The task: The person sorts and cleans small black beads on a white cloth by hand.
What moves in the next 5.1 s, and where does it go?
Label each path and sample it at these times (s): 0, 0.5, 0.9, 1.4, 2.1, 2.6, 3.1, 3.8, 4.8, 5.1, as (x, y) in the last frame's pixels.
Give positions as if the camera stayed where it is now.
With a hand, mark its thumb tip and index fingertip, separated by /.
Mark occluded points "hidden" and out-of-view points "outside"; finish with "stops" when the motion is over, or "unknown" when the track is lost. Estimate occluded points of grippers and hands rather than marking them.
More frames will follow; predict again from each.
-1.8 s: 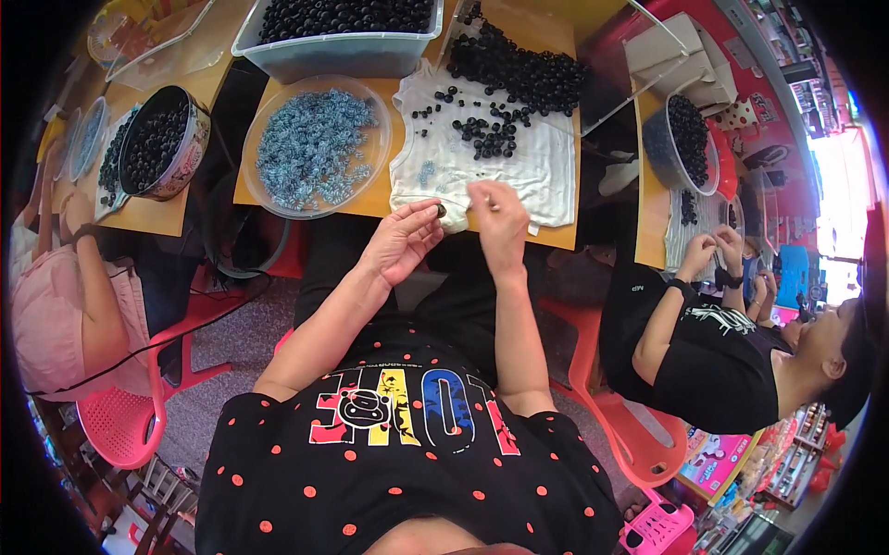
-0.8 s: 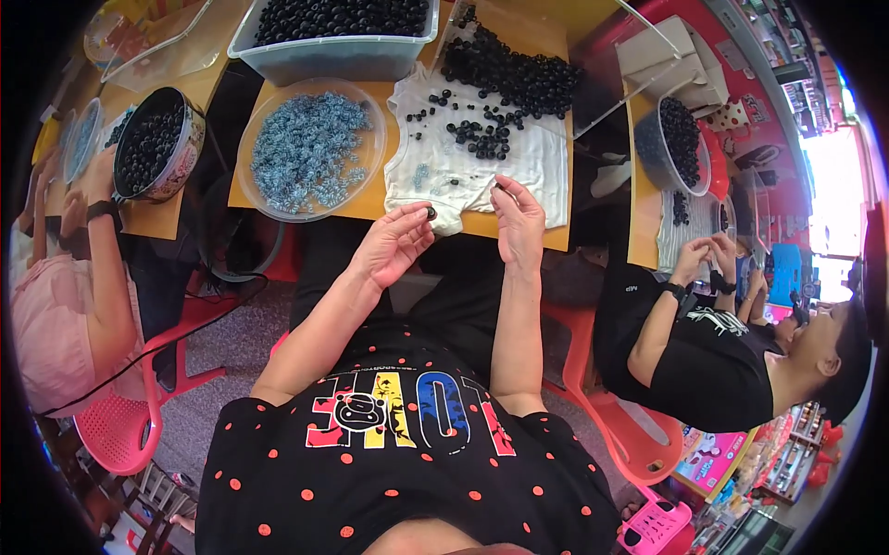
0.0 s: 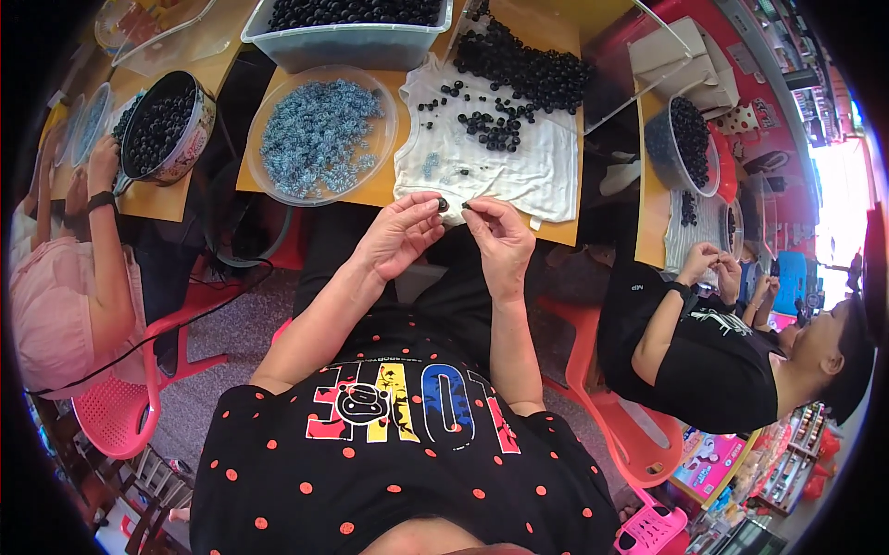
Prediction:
black round bead: (443, 204) (445, 212) (447, 212) (445, 214) (448, 230) (448, 225) hidden hidden hidden hidden
small black insert: (465, 205) (449, 213) (451, 213) (447, 217) hidden hidden hidden hidden hidden hidden
black round bead: hidden hidden hidden hidden hidden hidden hidden (510, 149) (436, 207) (436, 204)
small black insert: (463, 172) (463, 172) (463, 172) (463, 172) (463, 172) (463, 172) (463, 172) (463, 172) (463, 170) (475, 186)
left hand: (430, 202)/(435, 196) (434, 208)/(438, 204) (436, 209)/(440, 206) (435, 211)/(438, 207) (440, 223)/(449, 211) (437, 223)/(445, 213) outside (434, 212)/(442, 205) (427, 208)/(432, 198) (426, 208)/(432, 197)
right hand: (465, 214)/(471, 204) (453, 222)/(454, 211) (455, 223)/(459, 210) (454, 224)/(457, 215) (441, 241)/(443, 218) (447, 238)/(450, 220) (470, 234)/(470, 227) (507, 158)/(513, 141) (465, 177)/(471, 166) (474, 196)/(480, 188)

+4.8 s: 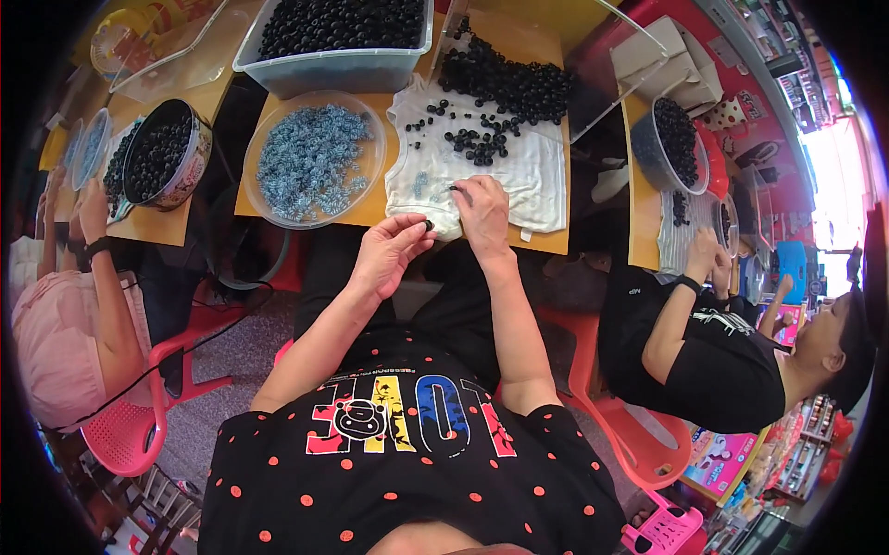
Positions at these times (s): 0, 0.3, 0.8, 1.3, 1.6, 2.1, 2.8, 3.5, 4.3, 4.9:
small black insert: (453, 187) (465, 202) (468, 199) (473, 196) (476, 194) (476, 196) (425, 221) hidden hidden hidden
left hand: (419, 226)/(423, 216) (418, 226)/(423, 215) (408, 224)/(413, 214) (405, 219)/(411, 210) (410, 223)/(418, 214) (413, 233)/(425, 228) (407, 219)/(414, 210) (408, 231)/(414, 222) (394, 170)/(405, 163) (407, 204)/(419, 193)
right hand: (455, 194)/(460, 182) (465, 212)/(470, 204) (456, 193)/(462, 187) (435, 220)/(440, 213) (426, 233)/(433, 222) (476, 205)/(478, 195) (433, 228)/(433, 216) (419, 245)/(420, 217) (437, 259)/(434, 243) (486, 212)/(488, 201)

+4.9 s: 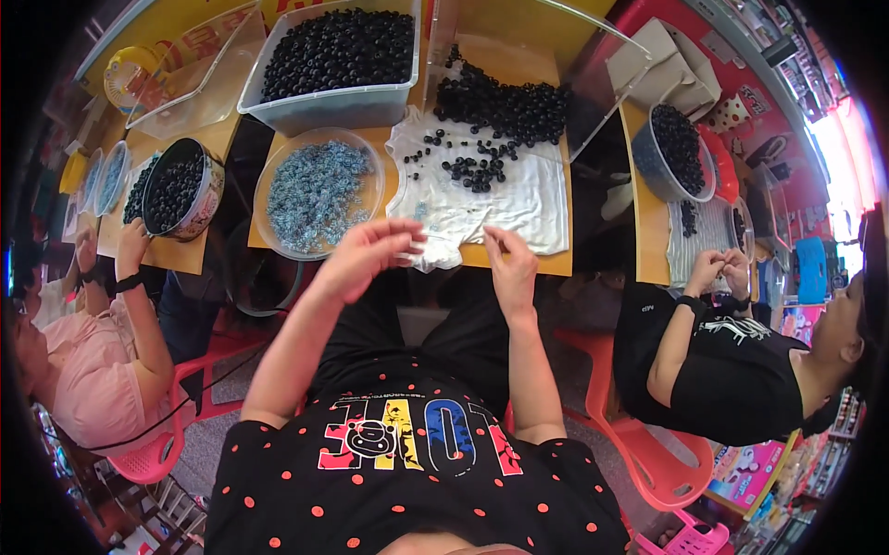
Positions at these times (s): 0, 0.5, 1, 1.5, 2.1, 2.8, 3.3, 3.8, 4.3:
black round bead: hidden (485, 190) (454, 248) (429, 251) hidden hidden hidden hidden hidden
left hand: (404, 235)/(417, 223) (413, 286)/(425, 278) (445, 254)/(450, 242) (427, 258)/(427, 246) (427, 273)/(428, 255) (358, 280)/(366, 277) (359, 283)/(367, 280) (351, 276)/(358, 272) (338, 265)/(344, 260)
right hand: (487, 238)/(489, 227) (485, 198)/(490, 186) (460, 258)/(459, 245) (442, 261)/(443, 247) (437, 268)/(439, 263) (407, 307)/(409, 305) (411, 315)/(410, 315) (450, 282)/(446, 281) (469, 303)/(462, 304)

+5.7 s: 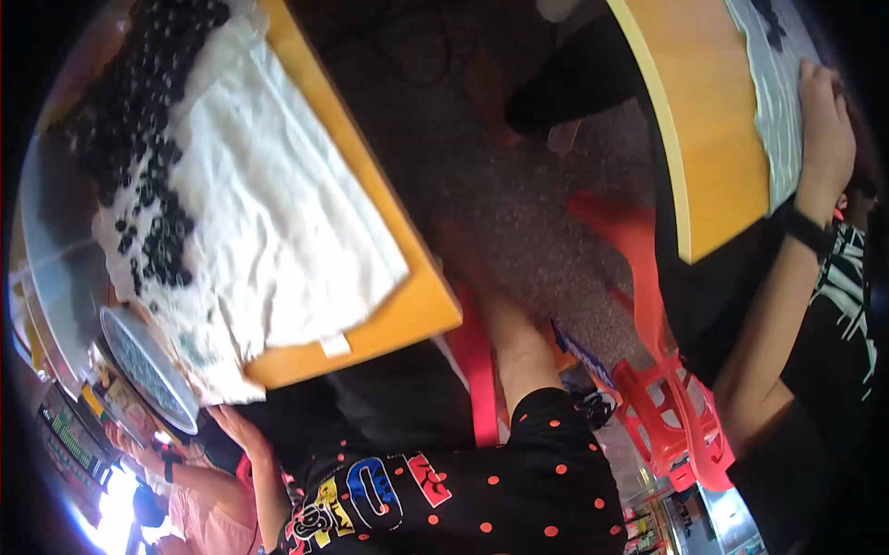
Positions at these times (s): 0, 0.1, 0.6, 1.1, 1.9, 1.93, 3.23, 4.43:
left hand: (221, 404)/(206, 390) (221, 408)/(204, 396) (250, 421)/(212, 412) (232, 411)/(217, 398) (288, 485)/(288, 470) (285, 483)/(282, 468) (215, 433)/(211, 416) (222, 426)/(220, 403)
right hand: (422, 221)/(423, 217) (407, 204)/(407, 200) (320, 140)/(316, 121) (406, 180)/(406, 166) (316, 480)/(276, 491) (307, 482)/(267, 491) (187, 279)/(177, 272) (239, 444)/(228, 441)

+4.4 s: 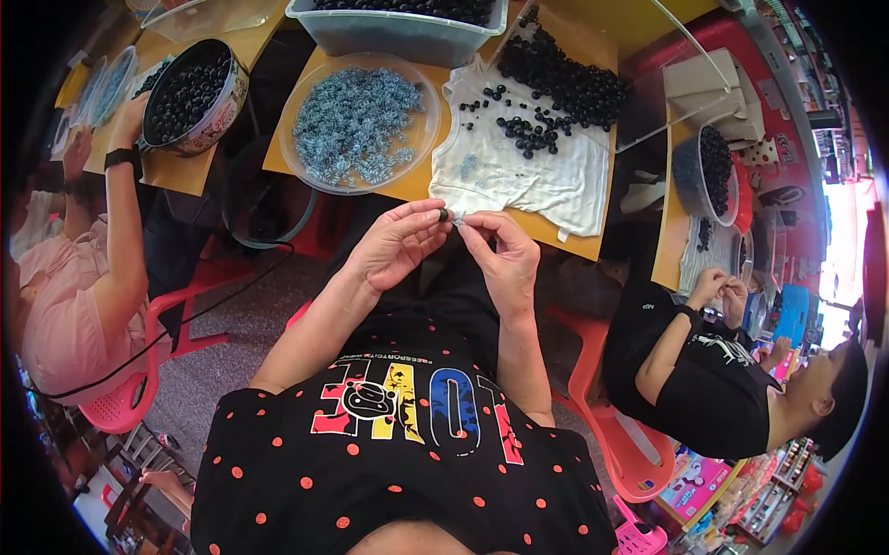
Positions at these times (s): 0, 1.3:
black round bead: (444, 215) (445, 242)
small translucent blue piece: (457, 219) (446, 244)
left hand: (431, 213)/(439, 203) (433, 238)/(444, 232)
right hand: (464, 230)/(467, 220) (466, 218)/(460, 202)

